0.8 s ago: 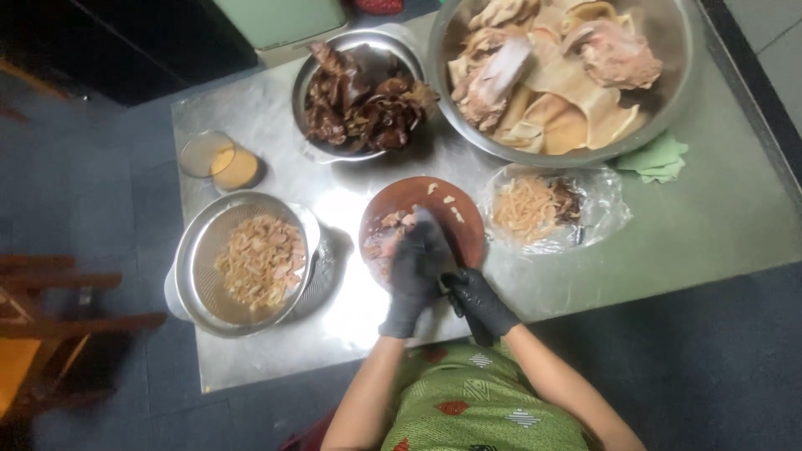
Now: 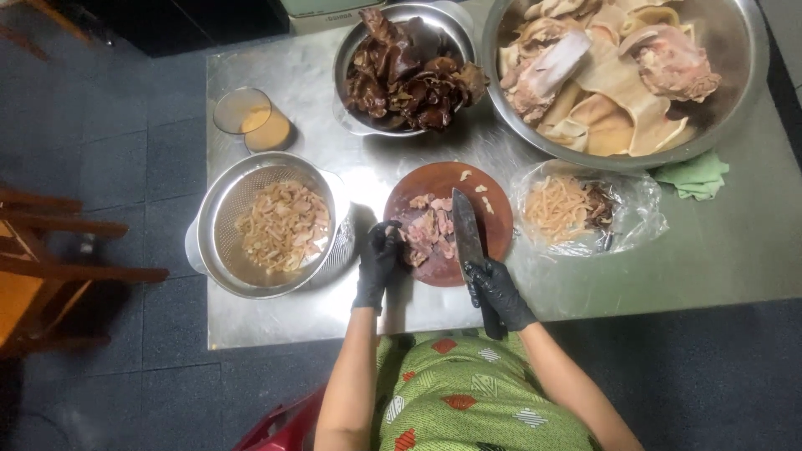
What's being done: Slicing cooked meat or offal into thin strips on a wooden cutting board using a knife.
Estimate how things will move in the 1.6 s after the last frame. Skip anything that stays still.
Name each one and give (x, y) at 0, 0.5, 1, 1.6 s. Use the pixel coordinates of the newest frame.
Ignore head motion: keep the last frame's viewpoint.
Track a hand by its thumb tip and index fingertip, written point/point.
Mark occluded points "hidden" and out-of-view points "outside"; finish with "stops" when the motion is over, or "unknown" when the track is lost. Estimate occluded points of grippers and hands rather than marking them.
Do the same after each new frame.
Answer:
handful of sliced pink meat: (412, 248) (428, 249) (286, 233) (286, 233)
left hand: (402, 238)/(398, 221) (441, 252)/(438, 246) (314, 211)/(258, 193) (417, 213)/(411, 203)

